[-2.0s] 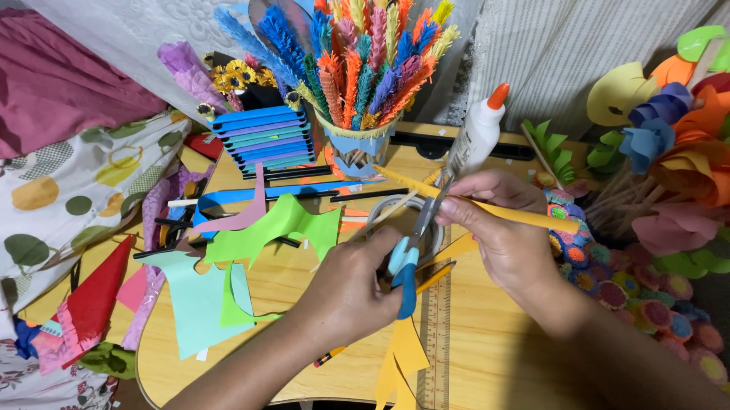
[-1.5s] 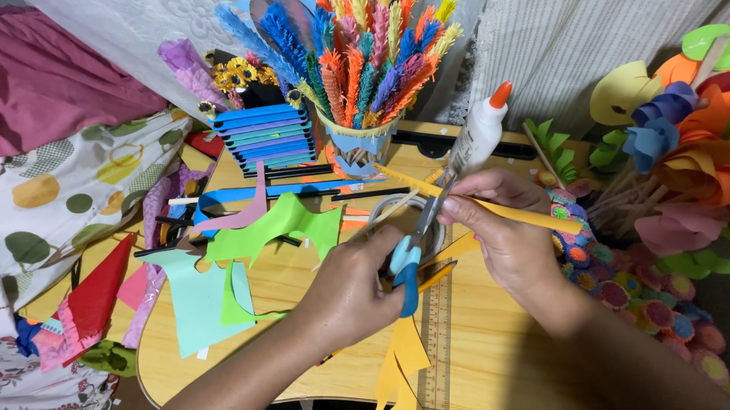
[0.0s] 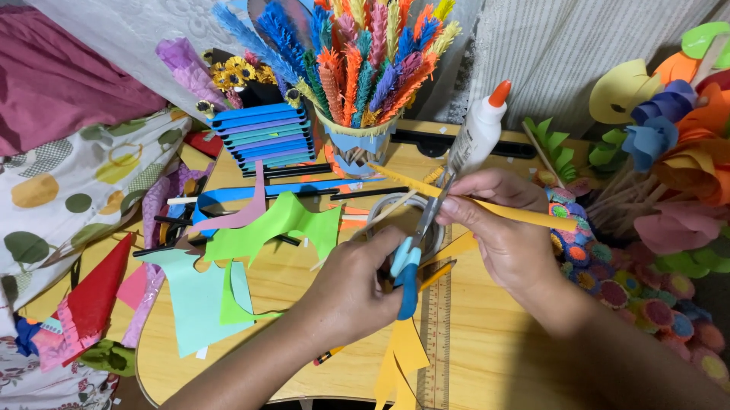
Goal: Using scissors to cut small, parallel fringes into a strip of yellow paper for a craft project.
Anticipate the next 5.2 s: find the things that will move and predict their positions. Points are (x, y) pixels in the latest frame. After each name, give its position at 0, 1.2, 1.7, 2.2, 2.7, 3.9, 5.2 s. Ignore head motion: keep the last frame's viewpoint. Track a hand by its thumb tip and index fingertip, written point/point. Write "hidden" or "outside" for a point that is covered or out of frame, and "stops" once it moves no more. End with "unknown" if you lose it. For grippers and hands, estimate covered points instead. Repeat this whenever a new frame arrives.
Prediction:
left hand: (403, 283)/(405, 270) (403, 281)/(404, 260) (412, 278)/(410, 254) (406, 280)/(403, 260) (402, 281)/(402, 262) (414, 280)/(409, 258) (402, 282)/(404, 264)
right hand: (445, 204)/(452, 191) (444, 208)/(455, 207) (440, 208)/(452, 208) (437, 210)/(447, 207) (439, 211)/(450, 206) (440, 210)/(448, 211) (441, 208)/(450, 205)

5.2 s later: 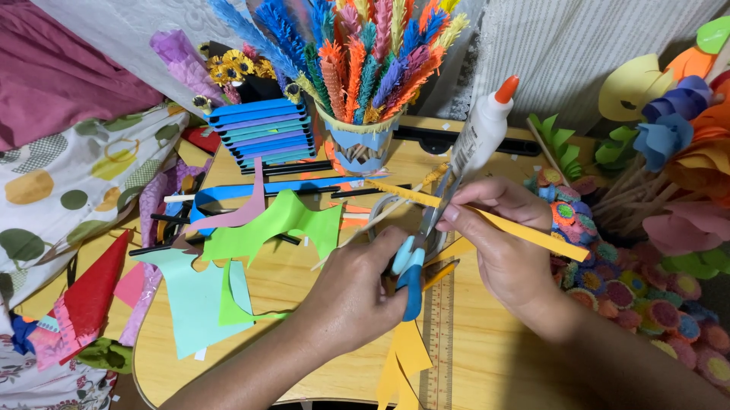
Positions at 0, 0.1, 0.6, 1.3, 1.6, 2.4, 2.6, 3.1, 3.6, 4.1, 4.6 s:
left hand: (405, 283)/(407, 265) (415, 281)/(411, 261) (416, 282)/(420, 255) (414, 282)/(414, 260) (416, 284)/(414, 261) (416, 280)/(412, 261) (413, 284)/(405, 263) (419, 282)/(408, 265) (411, 282)/(403, 264) (420, 280)/(405, 264) (417, 285)/(410, 267)

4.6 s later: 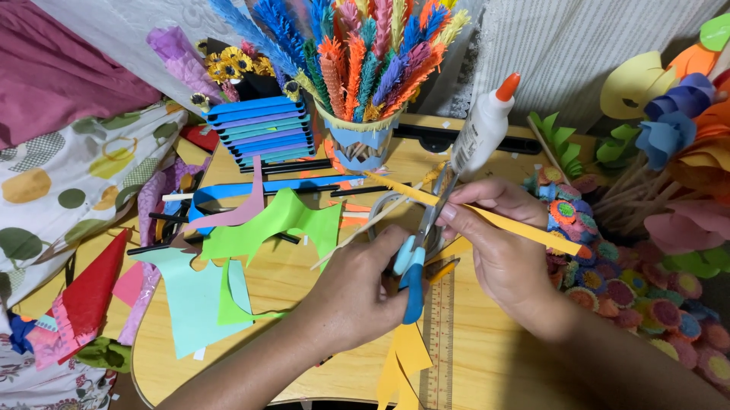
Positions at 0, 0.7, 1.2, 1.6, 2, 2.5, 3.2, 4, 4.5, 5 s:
left hand: (417, 284)/(411, 266) (417, 287)/(412, 268) (418, 285)/(414, 264) (405, 282)/(408, 262) (399, 282)/(407, 264) (401, 282)/(402, 266) (412, 285)/(409, 269) (398, 284)/(403, 264) stops

